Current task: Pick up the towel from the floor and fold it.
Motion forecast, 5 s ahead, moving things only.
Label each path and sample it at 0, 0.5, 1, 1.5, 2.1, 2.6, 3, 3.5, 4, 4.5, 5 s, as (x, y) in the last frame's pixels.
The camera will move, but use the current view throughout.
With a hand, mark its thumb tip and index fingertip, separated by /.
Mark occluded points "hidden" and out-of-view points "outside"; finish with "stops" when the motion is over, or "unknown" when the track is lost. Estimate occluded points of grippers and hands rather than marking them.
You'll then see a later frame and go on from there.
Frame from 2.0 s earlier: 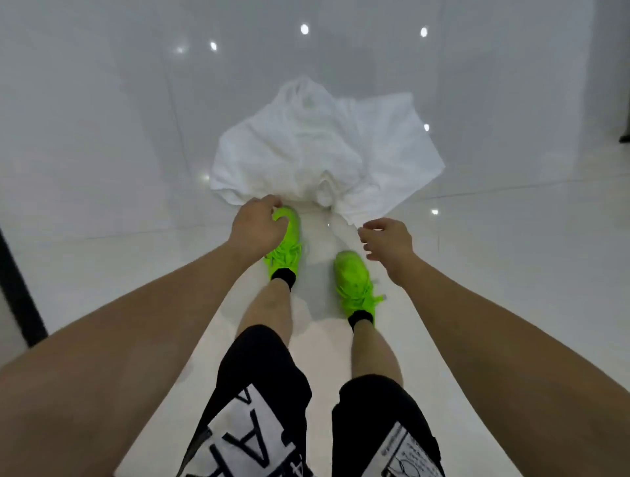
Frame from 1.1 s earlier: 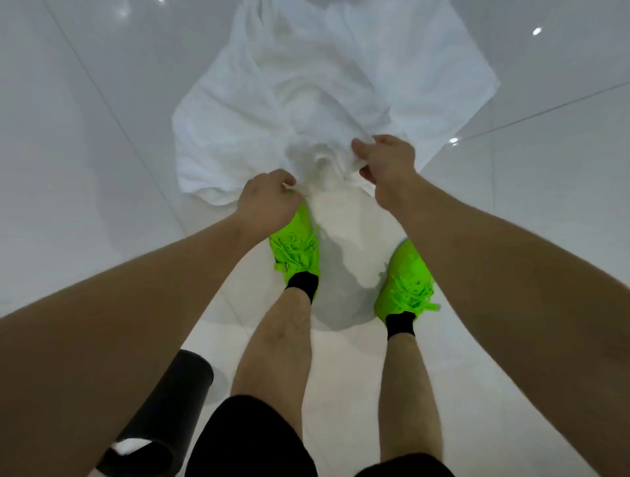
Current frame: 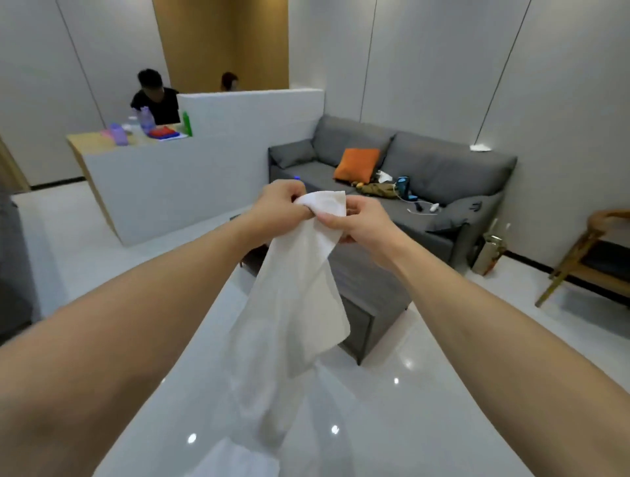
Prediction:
white towel: (290, 305) (403, 241) (385, 175) (361, 153) (342, 159) (299, 159) (293, 137) (323, 160) (361, 208) (393, 240) (374, 234)
left hand: (311, 210)/(300, 211) (410, 145)/(406, 143) (373, 90)/(371, 91) (338, 88)/(335, 89) (310, 88)/(308, 88) (266, 100)/(263, 101) (265, 96)/(263, 96) (309, 151)/(312, 150) (354, 224)/(356, 223) (383, 259)/(381, 263) (345, 231)/(345, 236)
right hand: (318, 217)/(321, 209) (416, 147)/(418, 161) (393, 127)/(404, 129) (389, 112)/(395, 110) (365, 100)/(370, 96) (319, 98)/(321, 102) (321, 95)/(318, 97) (352, 150)/(349, 152) (395, 213)/(394, 216) (425, 236)/(427, 236) (384, 215)/(385, 215)

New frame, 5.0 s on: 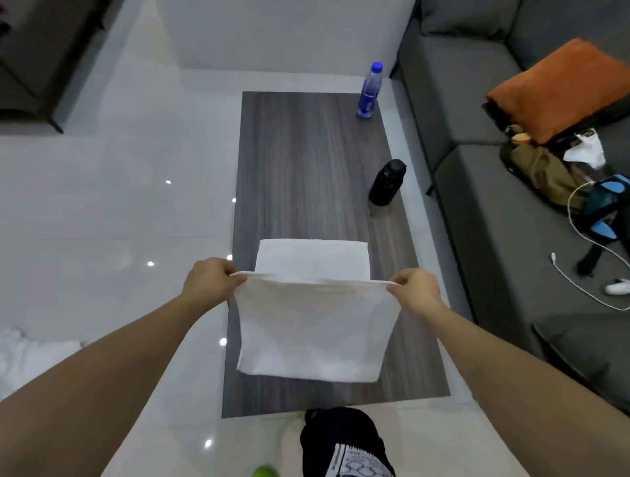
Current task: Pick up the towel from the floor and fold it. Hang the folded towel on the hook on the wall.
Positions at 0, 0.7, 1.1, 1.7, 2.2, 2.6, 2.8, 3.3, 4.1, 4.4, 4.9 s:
white towel: (315, 315) (314, 286) (314, 287) (272, 274) outside hidden hidden hidden hidden hidden hidden
left hand: (243, 273)/(236, 283) (261, 333)/(246, 334) (272, 348)/(269, 351) (214, 291)/(227, 277) outside unknown
right hand: (387, 286)/(388, 288) (362, 339)/(369, 344) (335, 346)/(336, 352) (320, 271)/(315, 262) outside unknown

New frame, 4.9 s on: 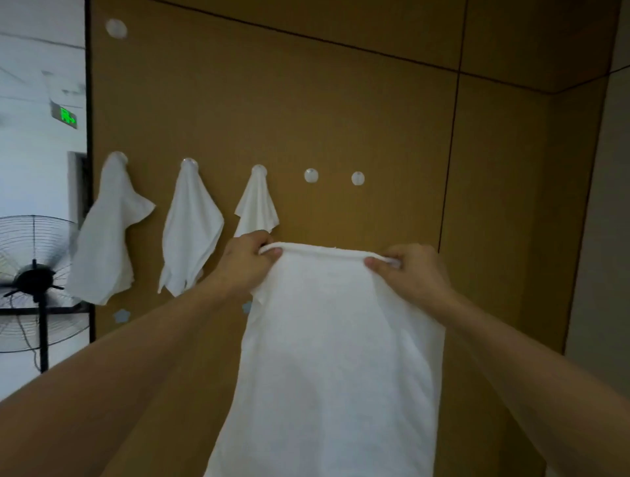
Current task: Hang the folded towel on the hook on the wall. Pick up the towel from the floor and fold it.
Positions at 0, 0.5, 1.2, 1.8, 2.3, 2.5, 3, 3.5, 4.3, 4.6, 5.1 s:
white towel: (335, 364) (313, 266) (308, 224) (314, 236) (311, 240) (305, 231) (290, 221) hidden hidden hidden hidden
left hand: (277, 245)/(276, 252) (279, 204)/(293, 202) (285, 178)/(293, 169) (305, 195)/(303, 200) (301, 217)/(299, 204) (297, 216)/(297, 208) (333, 243)/(339, 231) outside unknown
right hand: (368, 254)/(377, 255) (345, 212)/(341, 204) (332, 177)/(323, 177) (314, 196)/(316, 201) (316, 226)/(314, 228) (321, 229)/(318, 236) (358, 258)/(365, 247) outside unknown

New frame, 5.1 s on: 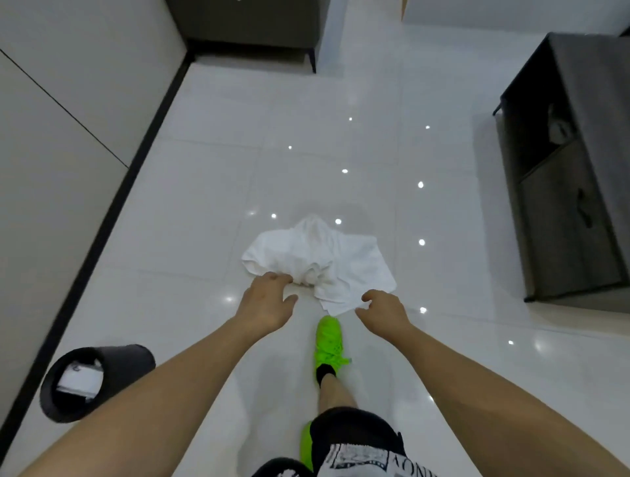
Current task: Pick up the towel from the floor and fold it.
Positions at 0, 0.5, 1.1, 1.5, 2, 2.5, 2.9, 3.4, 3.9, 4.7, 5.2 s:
white towel: hidden (320, 233) (330, 269) (325, 262) (391, 199) outside outside outside outside outside outside
left hand: (295, 294)/(290, 278) (303, 273)/(299, 268) (315, 281)/(313, 280) (316, 274)/(315, 273) (407, 165)/(421, 146) outside outside outside outside outside outside
right hand: (358, 309)/(363, 298) (349, 291)/(354, 295) (345, 285)/(351, 285) (332, 276)/(335, 281) (428, 149)/(421, 155) outside outside outside outside outside outside

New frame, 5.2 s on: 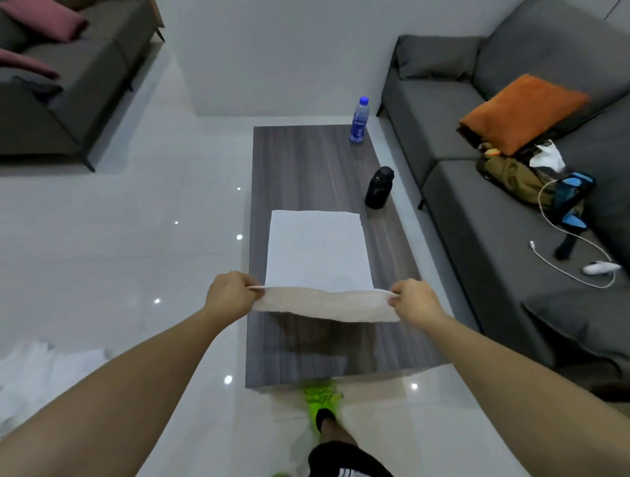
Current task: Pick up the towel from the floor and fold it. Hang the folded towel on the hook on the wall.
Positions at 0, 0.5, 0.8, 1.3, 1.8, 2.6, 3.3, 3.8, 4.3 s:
white towel: (320, 268) (319, 293) (319, 267) (319, 282) (319, 282) (162, 279) hidden hidden hidden
left hand: (257, 288)/(260, 293) (263, 268)/(260, 273) (272, 224)/(271, 228) (274, 318)/(259, 319) (309, 330)/(310, 336) (83, 202)/(87, 201) unknown
right hand: (393, 298)/(392, 303) (387, 279)/(382, 281) (372, 233)/(371, 233) (368, 321)/(376, 327) (331, 329)/(329, 336) (151, 204)/(151, 200) unknown

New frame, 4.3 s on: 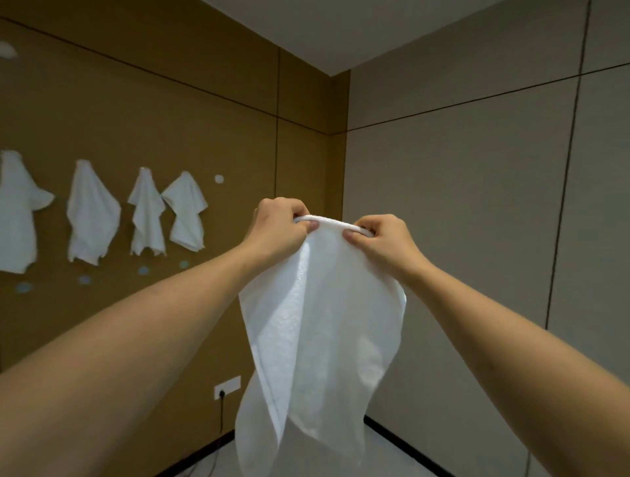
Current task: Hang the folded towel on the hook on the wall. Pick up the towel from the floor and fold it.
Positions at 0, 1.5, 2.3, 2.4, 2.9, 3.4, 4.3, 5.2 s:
white towel: (317, 339) (248, 237) (221, 211) (222, 212) (220, 218) (220, 215) hidden hidden
left hand: (316, 218)/(310, 227) (237, 201)/(234, 200) (212, 175)/(215, 176) (215, 180)/(216, 182) (218, 188)/(214, 192) (215, 205)/(215, 199) (328, 232)/(333, 226) outside
right hand: (346, 229)/(351, 242) (253, 210)/(250, 208) (226, 176)/(222, 175) (226, 180)/(224, 183) (222, 191)/(223, 190) (227, 206)/(233, 202) (335, 240)/(349, 231) outside

